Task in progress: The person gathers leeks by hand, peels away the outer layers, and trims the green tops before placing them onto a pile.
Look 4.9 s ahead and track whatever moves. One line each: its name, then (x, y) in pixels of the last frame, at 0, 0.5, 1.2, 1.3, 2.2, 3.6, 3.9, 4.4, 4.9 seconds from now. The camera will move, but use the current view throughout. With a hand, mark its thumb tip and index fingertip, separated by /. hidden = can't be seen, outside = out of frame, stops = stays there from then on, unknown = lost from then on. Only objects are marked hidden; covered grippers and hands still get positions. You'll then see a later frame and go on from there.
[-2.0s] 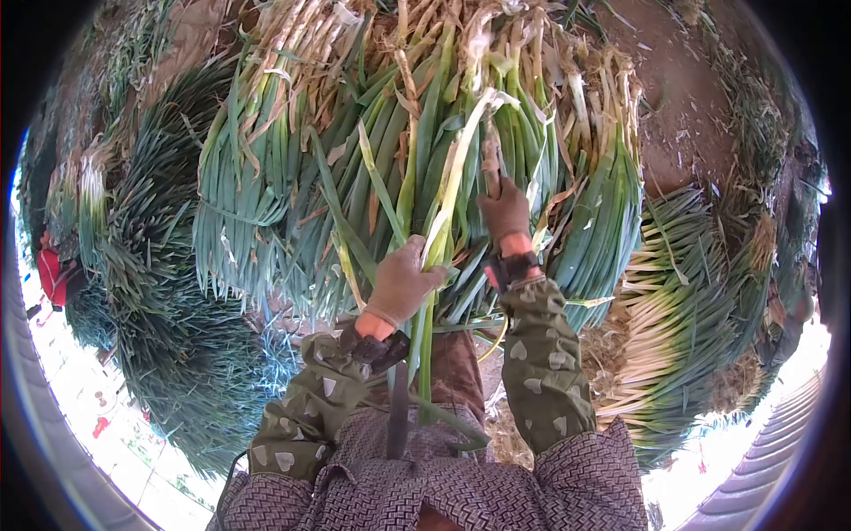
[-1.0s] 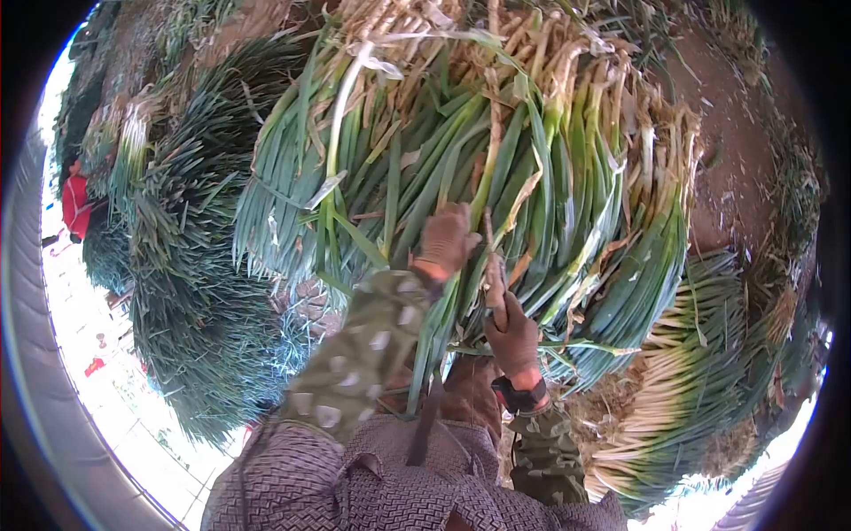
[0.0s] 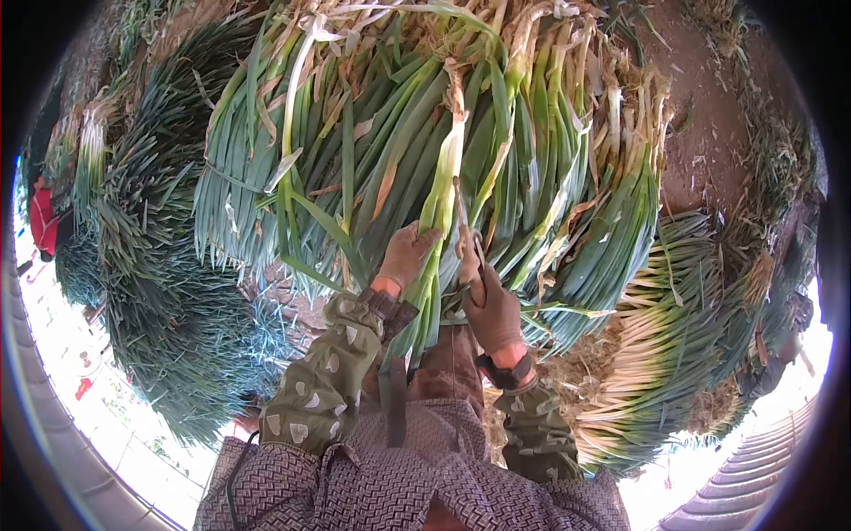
small knife with a pale handle: (465, 239) (472, 162) (457, 285) (449, 298) (450, 145) (447, 295) (443, 266) (440, 277) (433, 203)
leek with a long stem and green leaves: (439, 212) (439, 210) (436, 224) (436, 225) (296, 187) (252, 145) stops
large leek with broad green leaves: hidden hidden hidden hidden hidden (420, 209) (415, 219) (409, 219) (403, 206)
left hand: (439, 232)/(438, 231) (438, 233)/(441, 228) (431, 245)/(415, 220) (432, 243)/(414, 219) (289, 219)/(294, 193) (419, 274)/(422, 254) (406, 267)/(423, 265) (386, 258)/(418, 271) (381, 254)/(417, 269)
right hand: (469, 291)/(482, 265) (474, 200)/(483, 186) (460, 330)/(473, 302) (452, 343)/(465, 316) (455, 197)/(464, 171) (448, 350)/(465, 317) (448, 314)/(460, 283) (449, 323)/(459, 290) (440, 243)/(448, 222)

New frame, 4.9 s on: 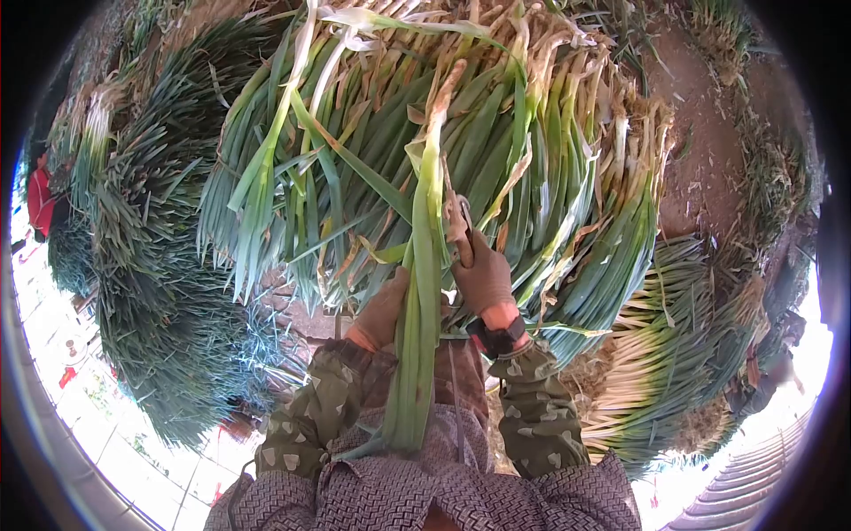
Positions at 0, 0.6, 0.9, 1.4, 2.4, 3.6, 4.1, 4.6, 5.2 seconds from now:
small knife with a pale handle: (455, 219) (444, 147) (447, 118) (436, 223) (435, 164) (521, 238) (560, 258) (554, 275) (496, 265)
large leek with broad green leaves: (425, 219) (420, 209) (420, 207) (394, 230) (381, 238) (262, 147) stops
pair of leeks: hidden hidden hidden hidden hidden (471, 88) (471, 88) (471, 88) (454, 94)
thick leek with fanned green leaves: hidden hidden hidden hidden hidden hidden (485, 164) (498, 239) (500, 227)
long straight leek: hidden hidden hidden hidden hidden hidden (512, 161) (526, 239) (531, 229)
left hand: (404, 265)/(437, 281) (419, 297)/(423, 272) (412, 288)/(428, 275) (396, 282)/(385, 260) (367, 314)/(355, 257) (479, 146)/(448, 119) (520, 207)/(500, 175) (520, 295)/(512, 280) (453, 123)/(434, 103)
right hand: (459, 257)/(468, 238) (445, 184)/(457, 176) (445, 147)/(458, 142) (445, 267)/(451, 243) (434, 193)/(441, 178) (510, 286)/(522, 259) (543, 309)/(553, 283) (542, 321)/(553, 297) (493, 312)/(503, 282)

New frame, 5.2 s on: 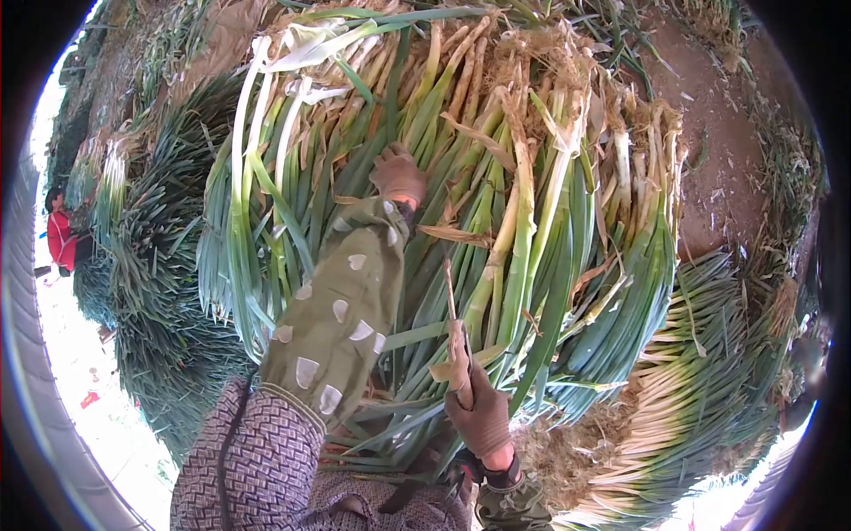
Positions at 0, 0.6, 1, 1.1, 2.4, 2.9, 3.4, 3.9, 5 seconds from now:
small knife with a pale handle: (456, 339) (499, 363) (489, 431) (471, 438) (537, 247) (480, 368) (475, 383) (452, 383) (445, 221)
pair of leeks: (411, 139) (342, 266) (447, 376) (436, 383) (464, 364) (478, 337) (454, 336) (441, 339) (440, 325)
left hand: (419, 171)/(396, 152) (351, 334)/(348, 306) (446, 424)/(440, 399) (440, 420)/(438, 400) (458, 417)/(447, 397) (462, 357)/(453, 338) (441, 323)/(434, 306) (420, 317)/(427, 313) (417, 318)/(426, 317)
right hand: (450, 392)/(465, 357) (479, 427)/(497, 388) (470, 479)/(487, 456) (462, 484)/(479, 464) (522, 293)/(539, 279) (479, 408)/(492, 383) (469, 434)/(486, 410) (455, 428)/(468, 406) (451, 266)/(468, 250)

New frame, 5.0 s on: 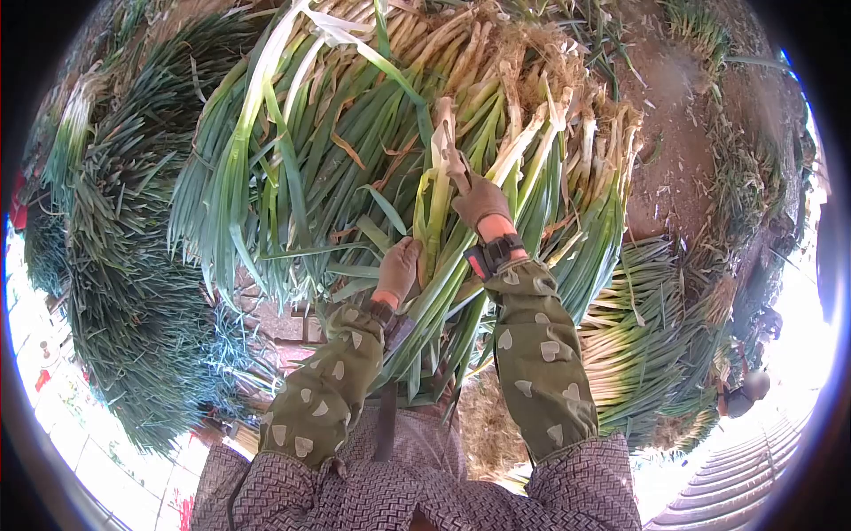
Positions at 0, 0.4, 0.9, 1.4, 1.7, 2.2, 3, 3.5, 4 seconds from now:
small knife with a pale handle: (453, 159) (456, 152) (478, 259) (500, 280) (510, 246) (521, 188) (400, 209) (467, 213) (502, 279)
pair of leeks: (444, 246) (437, 247) (437, 237) (431, 220) (453, 201) (453, 183) (333, 203) (218, 151) (241, 144)
left hand: (417, 243)/(421, 245) (413, 241)/(408, 230) (437, 233)/(419, 222) (439, 237)/(432, 215) (465, 222)/(457, 201) (467, 212)/(454, 187) (337, 237)/(351, 206) (211, 149)/(213, 129) (483, 248)/(465, 229)
right hand: (457, 196)/(467, 186) (454, 181)/(464, 180) (471, 300)/(481, 286) (487, 327)/(496, 312) (495, 286)/(503, 277) (506, 222)/(512, 213) (409, 262)/(414, 236) (456, 260)/(466, 241) (488, 319)/(498, 309)

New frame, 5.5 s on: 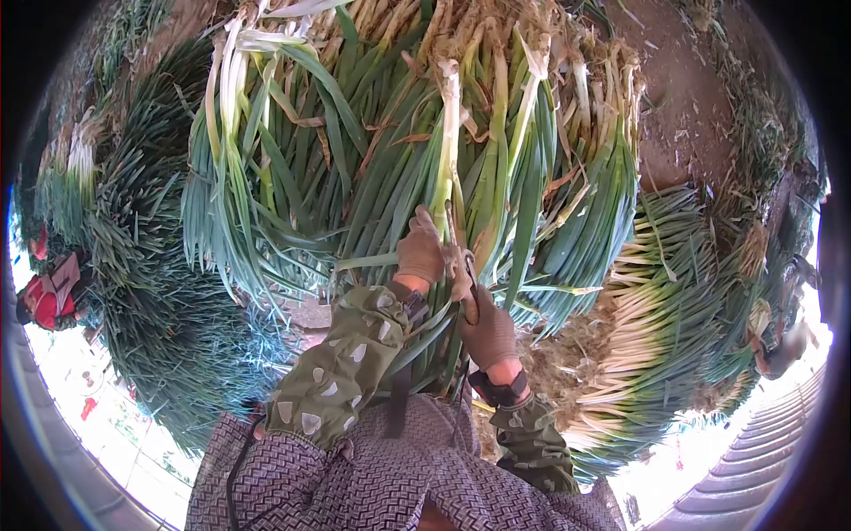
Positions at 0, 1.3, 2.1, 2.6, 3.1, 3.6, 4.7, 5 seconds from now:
small knife with a pale handle: (460, 265) (460, 163) (483, 128) (471, 193) (506, 224) (502, 239) (462, 156) (466, 124)
thick leek with fanned green leaves: (440, 212) (436, 222) (438, 226) (389, 220) (228, 117) stops
long straight leek: (495, 179) (495, 179) (495, 179) (495, 179) (495, 179) (487, 155) (439, 185) (441, 175)
left hand: (454, 247)/(419, 210) (445, 249)/(419, 211) (443, 262)/(420, 225) (390, 246)/(372, 209) (347, 142)/(341, 121) (471, 190)/(459, 168) (427, 216)/(437, 200) (429, 215)/(437, 199)
right hand: (463, 310)/(473, 294) (461, 195)/(470, 184) (466, 168)/(474, 170) (456, 239)/(465, 233) (491, 268)/(499, 260) (490, 286)/(497, 274) (457, 196)/(464, 192) (460, 156)/(469, 154)

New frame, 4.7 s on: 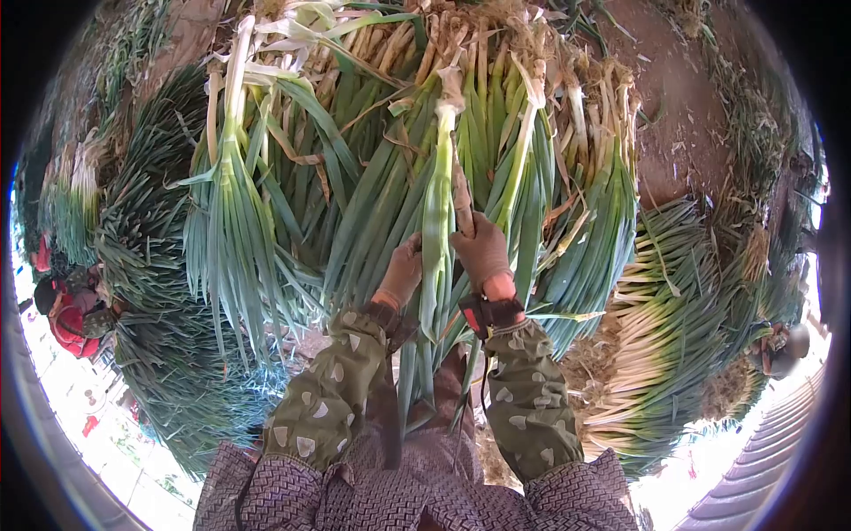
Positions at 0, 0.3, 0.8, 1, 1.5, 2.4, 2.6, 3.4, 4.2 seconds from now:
small knife with a pale handle: (460, 192) (463, 159) (474, 116) (473, 153) (469, 252) (465, 244) (461, 177) (423, 202) (455, 243)
long straight leek: (437, 226) (441, 217) (443, 214) (438, 216) (443, 232) (440, 251) (437, 248) (250, 216) (238, 175)
left hand: (427, 252)/(436, 236) (429, 251)/(436, 235) (431, 248)/(434, 237) (429, 251)/(433, 239) (441, 259)/(441, 245) (441, 272)/(432, 255) (437, 276)/(429, 259) (245, 238)/(243, 216) (395, 132)/(383, 112)
right hand: (456, 233)/(463, 228) (458, 192)/(468, 189) (465, 145)/(474, 144) (472, 190)/(478, 187) (470, 305)/(478, 287) (464, 295)/(474, 282) (461, 219)/(470, 211) (422, 256)/(429, 244) (448, 292)/(455, 277)

